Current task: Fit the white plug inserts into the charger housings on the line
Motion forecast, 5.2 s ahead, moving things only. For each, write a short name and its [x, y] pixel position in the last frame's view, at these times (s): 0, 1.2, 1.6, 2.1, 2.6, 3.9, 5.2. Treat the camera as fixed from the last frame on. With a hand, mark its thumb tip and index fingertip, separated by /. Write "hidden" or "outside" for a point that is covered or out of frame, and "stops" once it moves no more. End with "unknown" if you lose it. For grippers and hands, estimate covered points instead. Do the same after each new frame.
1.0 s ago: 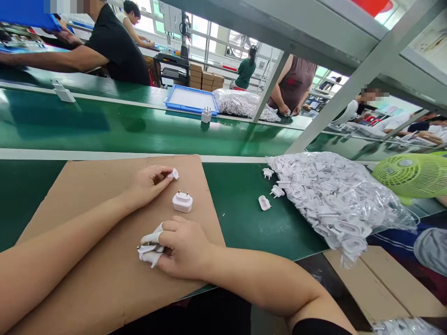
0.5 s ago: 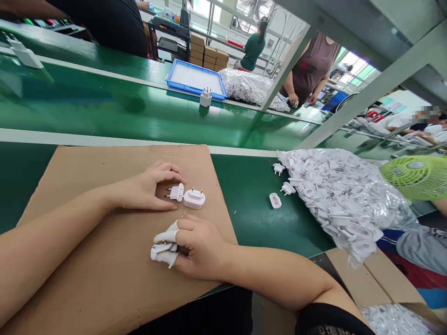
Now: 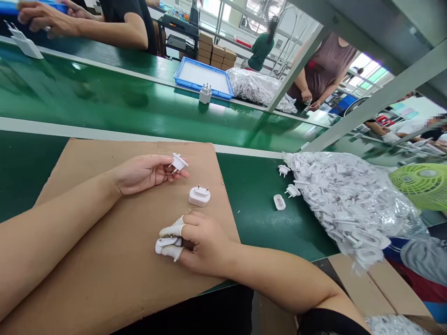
white plug insert: [179, 163] hidden [180, 195] hidden hidden [173, 199] [142, 177]
white charger with two-pin plug: [199, 195] [200, 205] [201, 194] [197, 192] [195, 192] [110, 107] [49, 98]
white plug insert: [167, 245] [176, 246] [172, 238] [172, 238] [172, 238] [179, 228] [189, 212]
left hand: [177, 158]/[188, 164] [185, 219]/[201, 201] [199, 205]/[196, 197] [203, 200]/[197, 194] [203, 199]/[195, 196] [135, 118]/[115, 99] [150, 184]/[146, 172]
right hand: [158, 256]/[161, 241] [176, 249]/[161, 248] [166, 253]/[170, 228] [200, 191]/[198, 178] [203, 193]/[197, 188] [186, 228]/[176, 223] [195, 215]/[188, 209]

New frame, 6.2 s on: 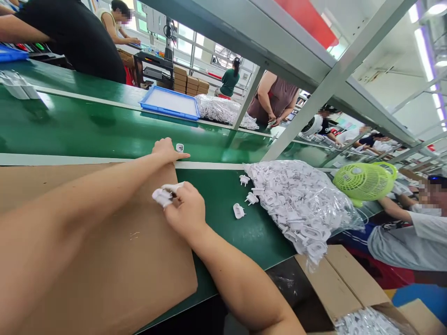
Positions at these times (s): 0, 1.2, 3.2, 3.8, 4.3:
white plug insert: [90, 196] [90, 196] [90, 196] [116, 193] [134, 204]
white plug insert: [163, 195] [141, 220] hidden outside outside
white charger housing: [180, 149] [108, 228] [41, 134] outside outside
white plug insert: [239, 211] [239, 211] hidden [185, 209] [178, 199]
left hand: [188, 155]/[172, 143] [149, 226]/[152, 222] [93, 151]/[77, 137] [118, 201]/[122, 192] [128, 207]/[135, 199]
right hand: [158, 200]/[158, 191] [156, 216]/[145, 218] unknown

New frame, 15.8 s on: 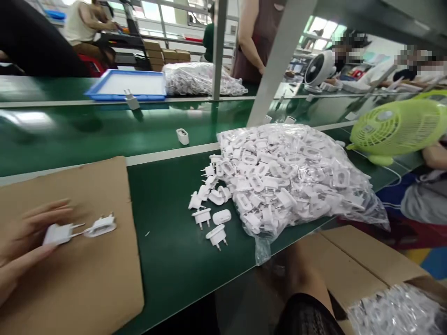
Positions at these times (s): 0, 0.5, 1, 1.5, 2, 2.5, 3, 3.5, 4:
white charger housing: [182, 137] [182, 137] [182, 137] [182, 137] [182, 137] [129, 151] [134, 225] [128, 231] [113, 238]
white plug insert: hidden hidden [127, 251] [129, 234] [123, 235] [136, 191] [129, 213] [118, 232] [120, 232]

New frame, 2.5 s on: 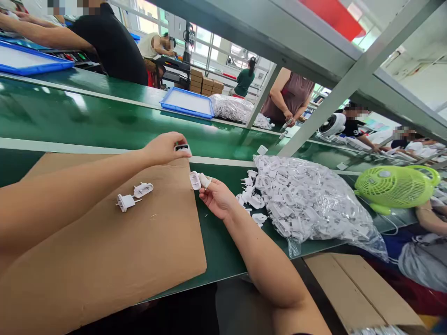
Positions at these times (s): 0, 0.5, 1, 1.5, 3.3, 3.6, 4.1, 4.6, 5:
white charger housing: [183, 149] [180, 208] [180, 210] [177, 210] [141, 131] stops
white plug insert: [195, 181] [189, 195] [181, 207] [182, 208] [125, 122] [125, 122] [125, 122] [125, 122] hidden
white charger housing: hidden hidden hidden hidden [222, 142] [217, 142] [207, 147] [168, 215] [164, 215]
white plug insert: hidden hidden hidden hidden [198, 189] [192, 197] [207, 175] [187, 194] [169, 212]
left hand: [190, 154]/[185, 149] [179, 216]/[177, 205] [175, 214]/[174, 212] [175, 214]/[172, 213] [192, 125]/[182, 118] [225, 145]/[214, 134] [211, 146]/[204, 137] [171, 223]/[177, 202] [170, 219]/[172, 217]
right hand: [196, 175]/[200, 179] [180, 195]/[183, 187] [185, 208]/[168, 204] [188, 209]/[175, 209] [200, 191]/[197, 186] [199, 198]/[192, 195] [204, 172]/[207, 173] [186, 194]/[189, 185] [181, 212]/[163, 205]

